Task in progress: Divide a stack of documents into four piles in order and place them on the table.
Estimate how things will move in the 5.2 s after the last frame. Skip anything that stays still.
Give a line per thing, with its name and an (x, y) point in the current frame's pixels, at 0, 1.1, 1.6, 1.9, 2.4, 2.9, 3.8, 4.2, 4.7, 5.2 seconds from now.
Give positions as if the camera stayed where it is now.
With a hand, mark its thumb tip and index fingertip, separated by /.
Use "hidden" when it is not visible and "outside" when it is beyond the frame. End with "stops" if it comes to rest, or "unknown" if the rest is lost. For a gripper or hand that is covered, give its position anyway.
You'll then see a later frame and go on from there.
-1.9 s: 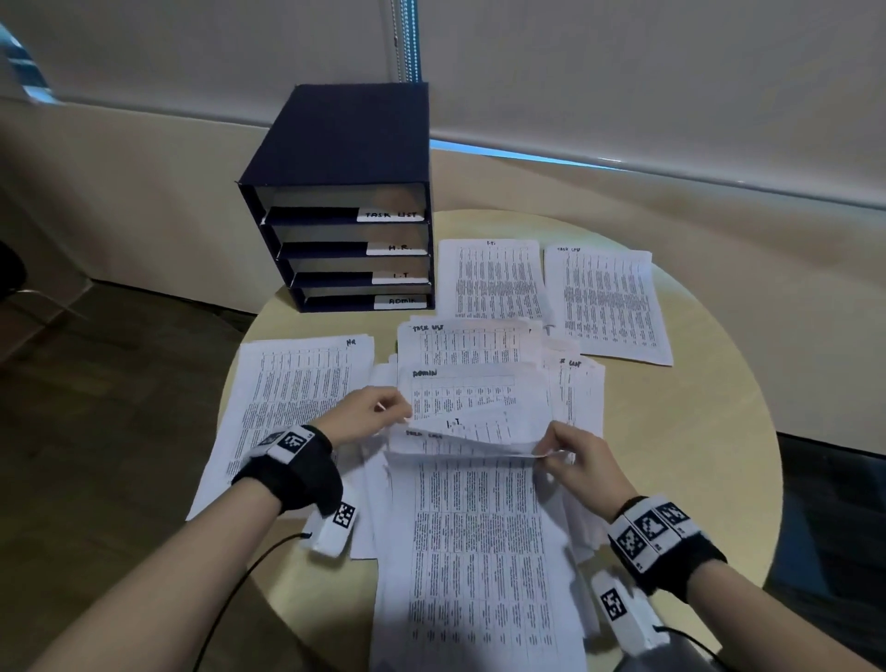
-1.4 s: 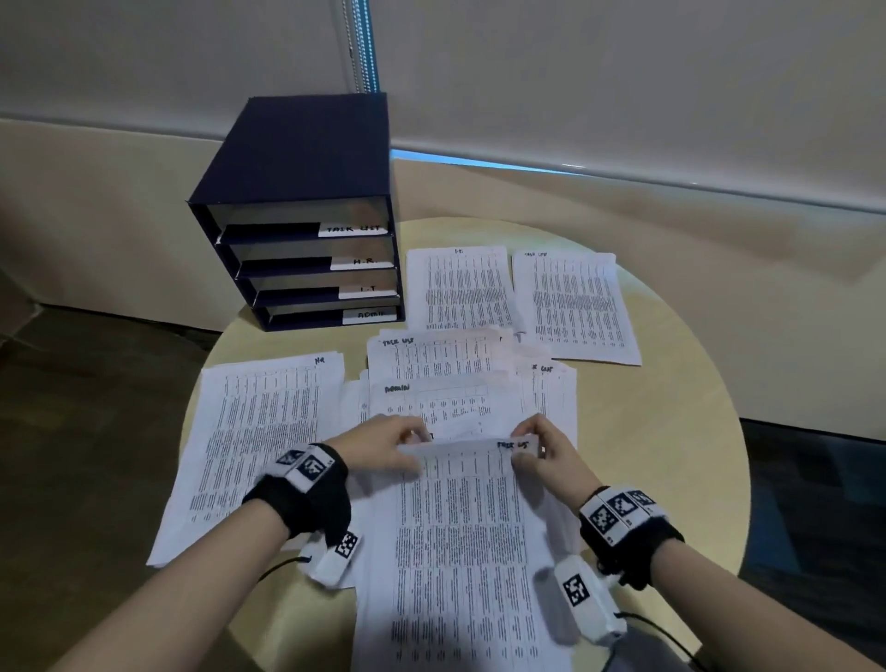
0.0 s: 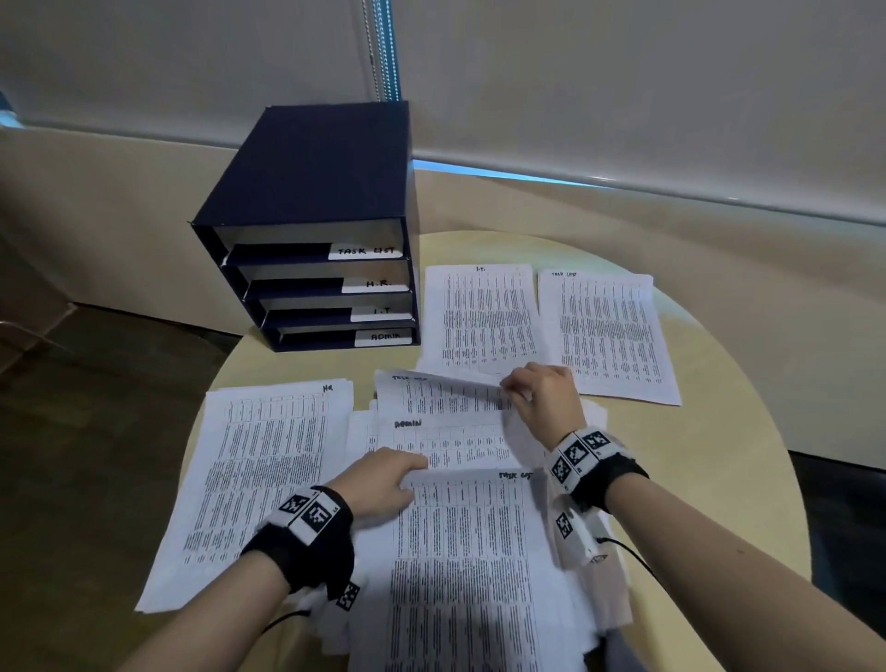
bunch of printed Task List sheets: (464, 575) hidden (481, 592) (491, 613) (484, 588) (464, 567) (476, 587) (479, 592) (483, 598) (484, 601)
printed Task List sheet: (450, 398) (498, 584) (478, 583) (494, 613) (485, 591) (465, 567) (476, 589) hidden hidden hidden
printed Task List sheet: (577, 444) (577, 444) (577, 444) (577, 444) (577, 444) (570, 463) (620, 321) (531, 560) (483, 588) (484, 606)
left hand: (413, 494)/(424, 493) (412, 454)/(424, 467) (433, 478)/(403, 473) (424, 455)/(394, 467) (415, 484)/(434, 463) (418, 476)/(434, 467) (400, 482)/(420, 489) (415, 457)/(426, 480) (445, 476)/(419, 475) (458, 459)/(415, 466)
right hand: (506, 385)/(504, 387) (555, 453)/(549, 459) (509, 452)/(506, 456) (534, 492)/(536, 491) (513, 453)/(517, 437) (578, 413)/(573, 401) (778, 328)/(771, 322) (596, 437)/(583, 424) (511, 464)/(526, 460) (520, 476)/(524, 474)

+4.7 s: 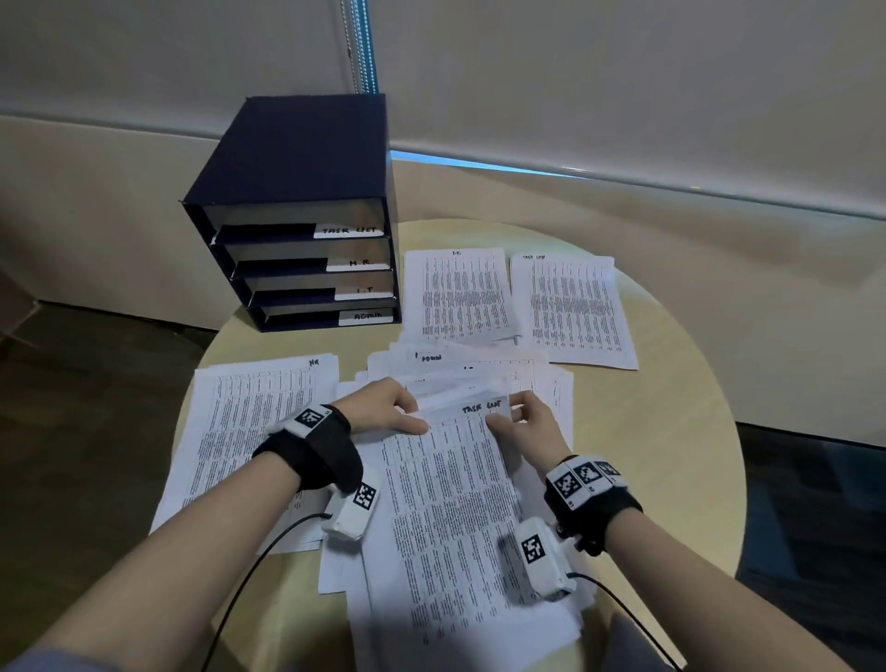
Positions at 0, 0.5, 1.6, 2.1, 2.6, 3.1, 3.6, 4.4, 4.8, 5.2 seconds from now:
bunch of printed Task List sheets: (464, 533) (465, 534) (473, 555) (463, 560) (474, 568) (484, 554) (474, 561) (467, 567) (474, 579) (481, 554)
printed Task List sheet: (464, 520) (465, 531) (473, 556) (463, 561) (474, 569) (484, 555) (474, 562) (468, 569) (474, 580) (481, 556)
left hand: (427, 431)/(404, 431) (439, 414)/(400, 419) (438, 442)/(432, 450) (445, 437)/(429, 450) (437, 441)/(433, 442) (459, 439)/(441, 451) (432, 439)/(429, 447) (435, 449)/(426, 457) (425, 453)/(419, 454) (419, 431)/(427, 424)
right hand: (487, 417)/(500, 413) (494, 426)/(498, 424) (512, 444)/(516, 437) (496, 457)/(500, 458) (526, 480)/(522, 482) (531, 450)/(531, 452) (532, 450)/(531, 446) (514, 466)/(513, 455) (529, 499)/(526, 493) (528, 456)/(535, 454)

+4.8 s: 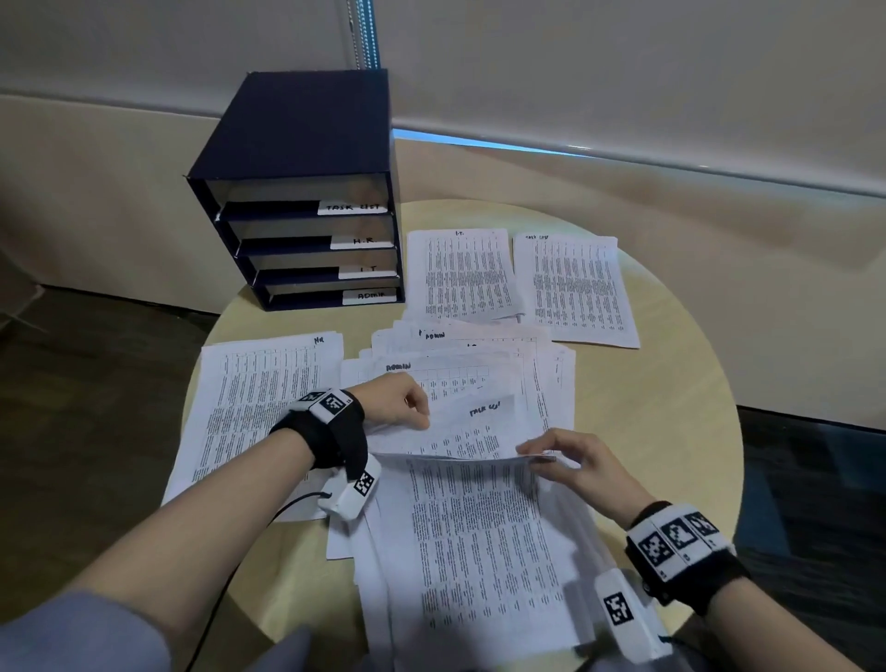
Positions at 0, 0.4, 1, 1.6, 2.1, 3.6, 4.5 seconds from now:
bunch of printed Task List sheets: (478, 543) (484, 521) (489, 538) (484, 462) (488, 349) (532, 305) (571, 275)
printed Task List sheet: (478, 543) (485, 522) (489, 538) (485, 462) hidden hidden hidden
left hand: (430, 426)/(424, 428) (423, 405)/(432, 398) (436, 416)/(428, 420) (441, 362)/(447, 344) (402, 303)/(403, 285) (444, 381)/(444, 371) (444, 414)/(433, 406)
right hand: (531, 469)/(529, 463) (531, 428)/(538, 427) (543, 448)/(548, 442) (551, 394)/(548, 387) (543, 339)/(539, 325) (596, 357)/(590, 355) (513, 398)/(515, 393)

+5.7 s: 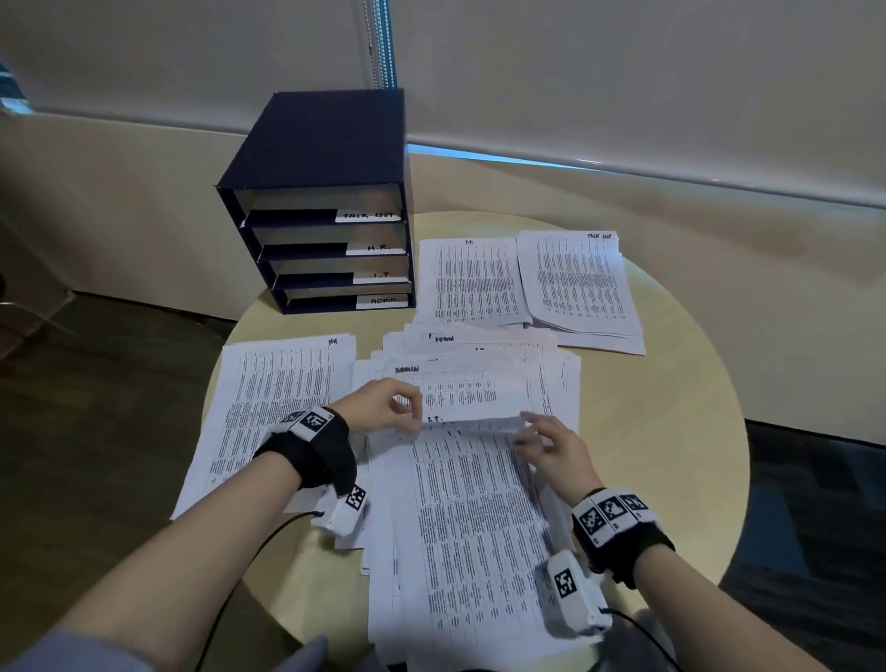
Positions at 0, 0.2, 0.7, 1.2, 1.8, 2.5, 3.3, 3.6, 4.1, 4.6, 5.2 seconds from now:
bunch of printed I.T. sheets: (485, 533) (479, 534) (484, 541) (484, 549) (499, 525) (503, 511) (515, 509) (532, 495) (497, 488) (501, 491) (496, 503)
printed I.T. sheet: hidden hidden hidden hidden (489, 366) (491, 360) (438, 244) (436, 415) (463, 452) hidden hidden
left hand: (421, 432)/(417, 426) (426, 406)/(421, 419) (416, 411)/(412, 408) (417, 425)/(419, 407) (439, 373)/(441, 347) (451, 351)/(463, 347) (358, 213)/(346, 226) (418, 349)/(398, 364) (430, 378)/(439, 375) (426, 368)/(431, 382) (422, 405)/(426, 353)
right hand: (515, 448)/(511, 443) (516, 457)/(511, 451) (530, 459)/(522, 448) (525, 466)/(527, 457) (539, 431)/(544, 433) (516, 408)/(517, 393) (582, 413)/(585, 414) (580, 394)/(584, 391) (512, 399)/(505, 388) (519, 414)/(504, 392) (504, 407)/(509, 367)

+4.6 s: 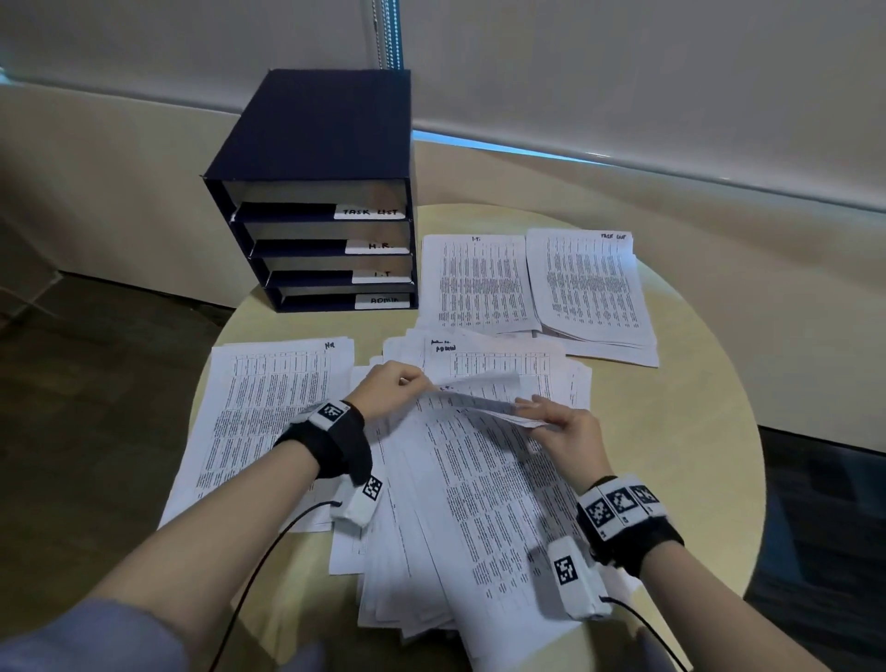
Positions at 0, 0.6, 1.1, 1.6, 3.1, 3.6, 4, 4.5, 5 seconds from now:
bunch of printed I.T. sheets: (505, 513) (499, 524) (500, 521) (500, 410) (505, 303) (479, 274) stops
printed Admin sheet: (465, 479) (465, 479) (465, 479) (465, 479) (465, 479) (465, 479) (462, 491) (463, 502) (467, 505)
left hand: (429, 381)/(434, 396) (423, 420)/(429, 362) (434, 401)/(434, 397) (437, 343)/(429, 322) (429, 372)/(427, 364) (438, 411)/(436, 374) (428, 387)/(421, 392) (436, 389)/(426, 396) (418, 376)/(413, 399)
right hand: (528, 435)/(513, 413) (512, 426)/(518, 382) (502, 425)/(506, 414) (572, 345)/(584, 343) (557, 348)/(555, 349) (515, 308)/(520, 309) (531, 351)/(528, 353) (523, 408)/(527, 406) (537, 408)/(534, 410)

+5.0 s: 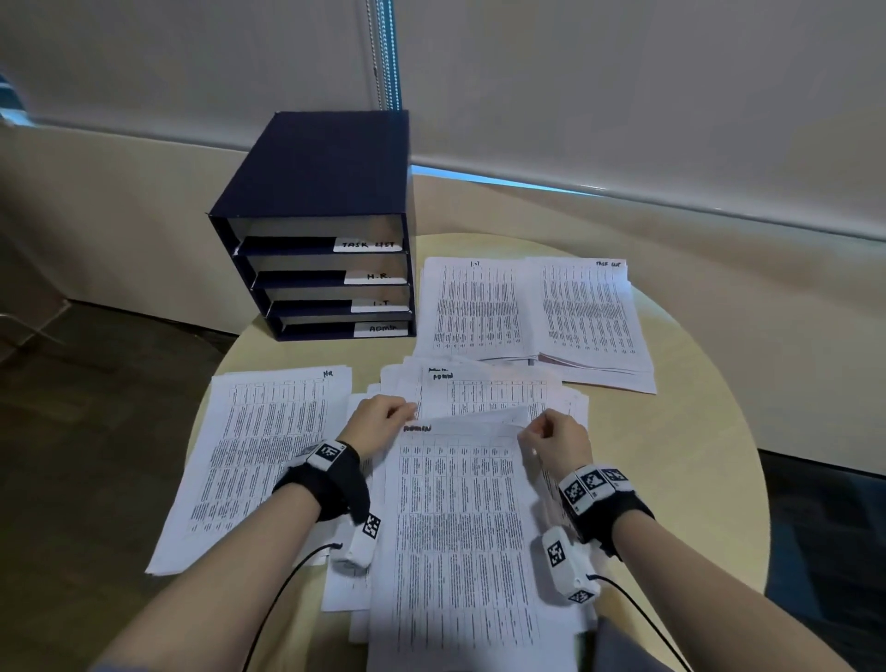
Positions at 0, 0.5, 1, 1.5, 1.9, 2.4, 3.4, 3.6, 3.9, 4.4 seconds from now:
printed Admin sheet: (464, 538) (505, 574) (495, 591) (483, 598) (484, 611) (463, 591) (479, 582) (466, 586) (461, 583) (469, 601)
printed Admin sheet: hidden hidden hidden (461, 435) (461, 437) (444, 297) (451, 448) (456, 452) (466, 449) (463, 459)
left hand: (414, 405)/(410, 428) (396, 438)/(396, 419) (416, 432)/(404, 441) (418, 424)/(414, 426) (406, 439)/(408, 432) (333, 282)/(344, 275) (416, 430)/(434, 394) (416, 432)/(444, 413) (450, 457)/(443, 454) (446, 463)/(416, 439)
right hand: (533, 437)/(530, 439) (562, 452)/(547, 452) (519, 473)/(510, 463) (496, 489)/(496, 489) (507, 512)/(503, 508) (523, 482)/(513, 477) (497, 455)/(494, 458) (502, 464)/(500, 468) (507, 460)/(503, 462) (510, 488)/(505, 485)

